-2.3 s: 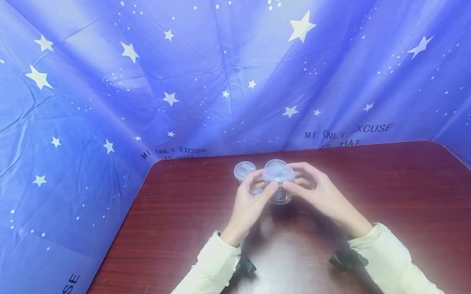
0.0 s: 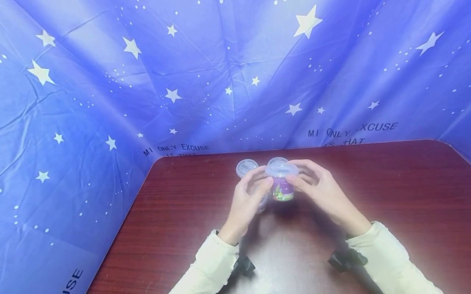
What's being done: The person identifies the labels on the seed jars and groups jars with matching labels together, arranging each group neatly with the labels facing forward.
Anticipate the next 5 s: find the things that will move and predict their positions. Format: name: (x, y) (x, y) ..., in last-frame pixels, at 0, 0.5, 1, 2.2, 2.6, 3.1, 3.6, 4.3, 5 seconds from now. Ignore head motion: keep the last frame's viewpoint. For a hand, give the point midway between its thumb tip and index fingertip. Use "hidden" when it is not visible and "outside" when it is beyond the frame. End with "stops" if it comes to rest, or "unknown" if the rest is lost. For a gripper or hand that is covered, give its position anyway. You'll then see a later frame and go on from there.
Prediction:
clear lidded seed jar with purple label: (282, 181) (281, 182) (278, 182) (283, 181) (282, 181) (285, 182) (288, 181) (295, 189) (297, 193)
left hand: (274, 174) (276, 174) (272, 175) (278, 175) (276, 174) (278, 174) (280, 175) (290, 183) (293, 190)
right hand: (291, 170) (289, 172) (290, 171) (289, 173) (293, 170) (295, 169) (299, 171) (303, 182) (304, 191)

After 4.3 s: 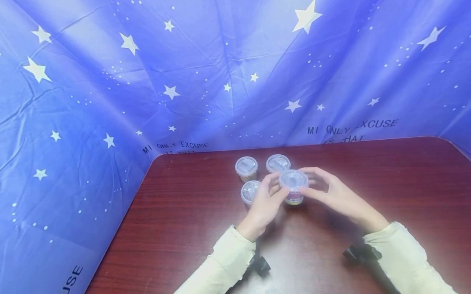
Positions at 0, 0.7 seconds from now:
right hand: (302, 180) (303, 189)

